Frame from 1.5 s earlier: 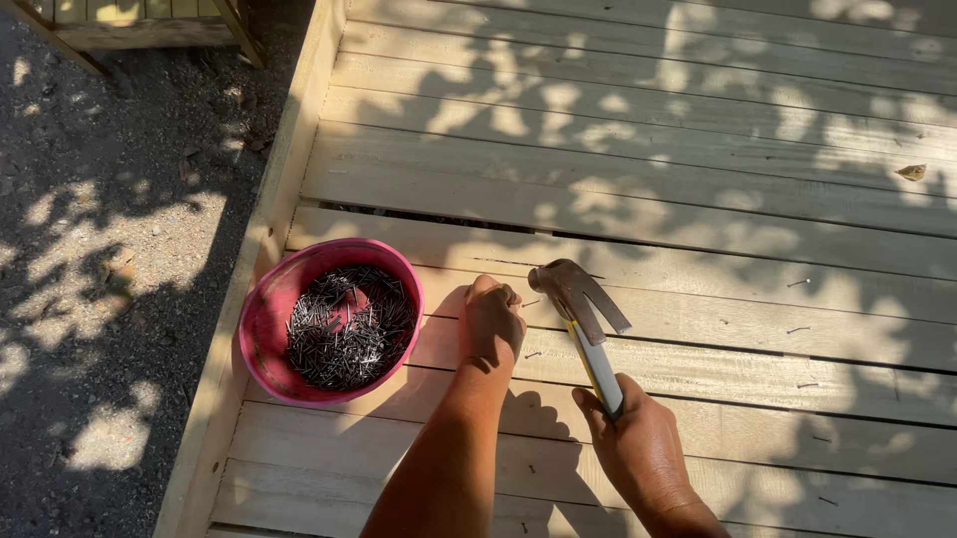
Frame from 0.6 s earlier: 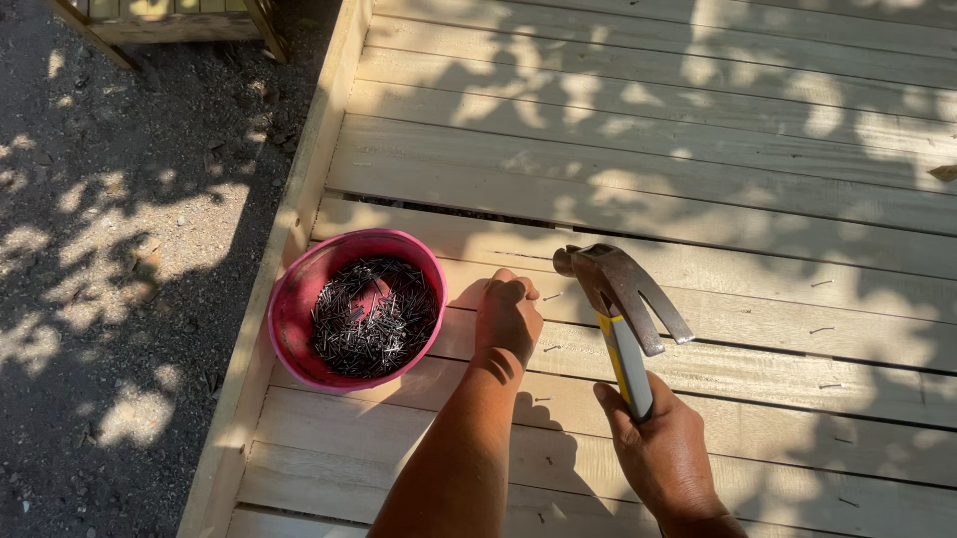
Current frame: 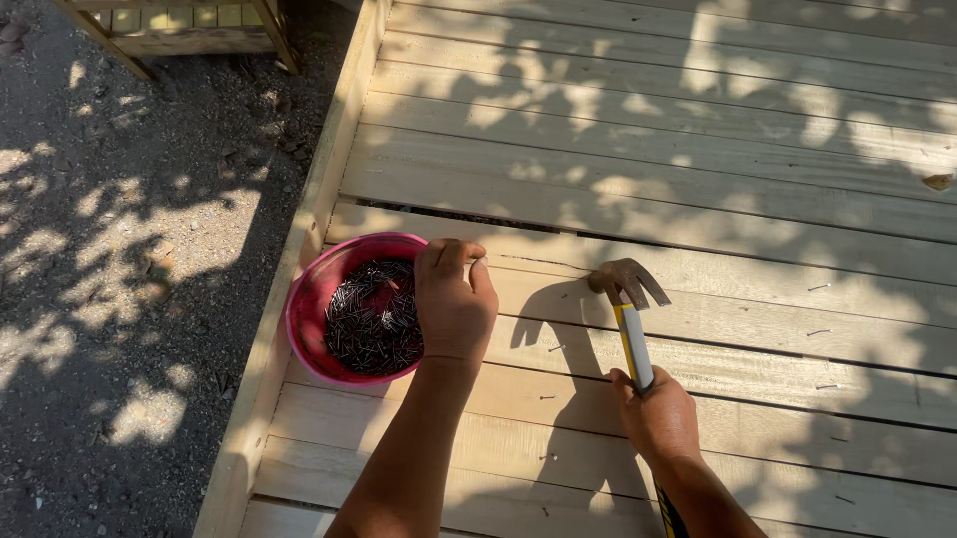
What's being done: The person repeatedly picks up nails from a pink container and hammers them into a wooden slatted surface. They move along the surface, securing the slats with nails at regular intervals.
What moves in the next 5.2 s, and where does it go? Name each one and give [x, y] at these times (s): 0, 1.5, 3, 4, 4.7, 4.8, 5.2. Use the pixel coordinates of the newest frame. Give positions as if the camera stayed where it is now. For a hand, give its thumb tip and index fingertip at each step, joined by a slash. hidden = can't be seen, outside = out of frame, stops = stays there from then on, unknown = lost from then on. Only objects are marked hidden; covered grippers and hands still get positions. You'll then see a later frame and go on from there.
claw hammer with grey and yellow handle: [631, 332] [631, 331] [625, 336] [620, 345] stops
small steel nail: hidden hidden hidden [533, 271] [537, 243] [546, 245] [557, 260]
left hand: [479, 268]/[476, 261] [415, 342]/[398, 309] [382, 263]/[391, 259] [518, 286]/[541, 265] [539, 248]/[539, 235] [548, 247]/[545, 241] [559, 259]/[558, 260]
right hand: [612, 371]/[628, 389] [613, 374]/[625, 395] [609, 376]/[622, 396] [605, 383]/[620, 408] [604, 389]/[618, 413] stops

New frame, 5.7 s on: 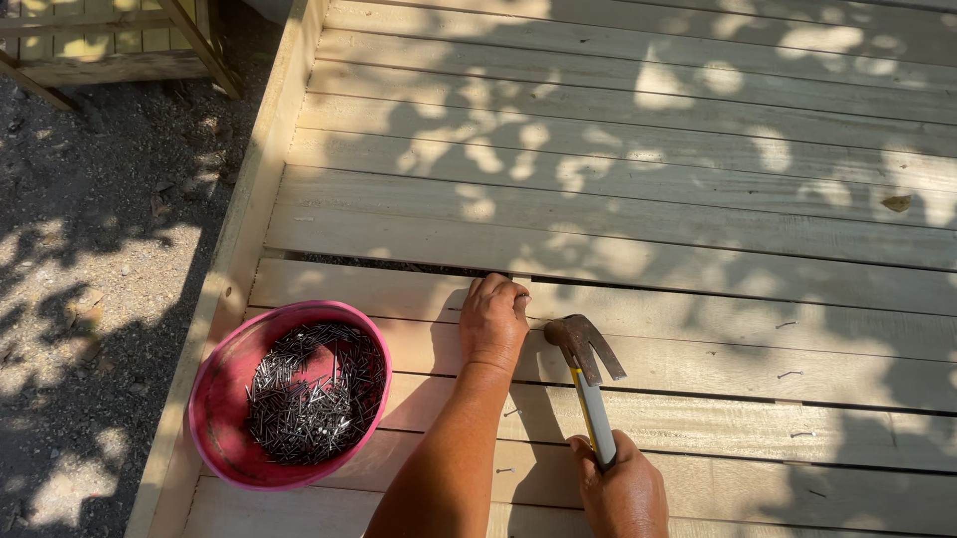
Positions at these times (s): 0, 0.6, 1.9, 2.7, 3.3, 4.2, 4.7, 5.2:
claw hammer with grey and yellow handle: [589, 392] [589, 391] [576, 343] [590, 326] [583, 339] [594, 338] stops
pink bowl of nails: [290, 393] [290, 393] [290, 393] [290, 393] [290, 393] [306, 383] [348, 334] [345, 334]
left hand: [526, 298]/[523, 298] [526, 297]/[522, 296] [525, 298]/[523, 298] [502, 325]/[502, 301] [505, 332]/[505, 306] [380, 357]/[371, 331] [413, 288]/[424, 292] [422, 313]/[421, 310]
right hand: [575, 441]/[593, 459] [573, 440]/[593, 459] [565, 396]/[589, 422] [576, 381]/[598, 405] [568, 388]/[588, 412] [579, 378]/[600, 399] stops

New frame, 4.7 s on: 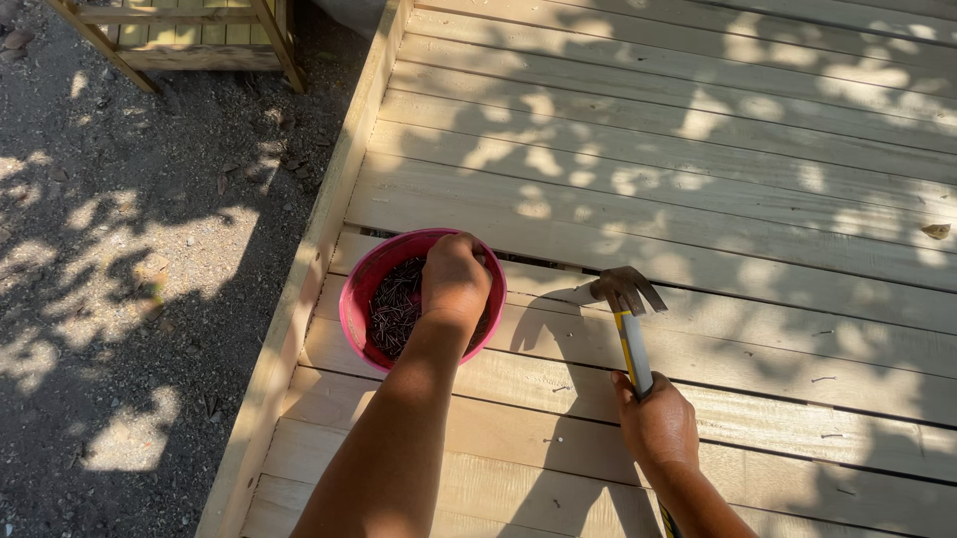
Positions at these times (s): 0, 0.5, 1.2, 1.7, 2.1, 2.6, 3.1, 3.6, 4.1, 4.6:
claw hammer with grey and yellow handle: [631, 336] [631, 336] [628, 335] [626, 337] [644, 298] [636, 307] [635, 309] [635, 308] [619, 293] [630, 284]
small steel nail: hidden hidden hidden hidden [461, 237] [570, 228] [569, 250] stops
left hand: [465, 274]/[474, 279] [470, 298]/[468, 296] [459, 285]/[466, 277] [435, 266]/[435, 255] [451, 235]/[452, 226] [569, 233]/[572, 230] [567, 250]/[567, 253] [572, 258]/[571, 257] [572, 255]/[570, 253] [544, 291]/[542, 248]
right hand: [615, 374]/[630, 400] [616, 372]/[631, 397] [615, 374]/[631, 400] [610, 375]/[629, 399] [624, 333]/[633, 361] [621, 342]/[632, 371] [617, 344]/[629, 371] [619, 344]/[630, 370] [605, 334]/[622, 358] [611, 322]/[628, 339]

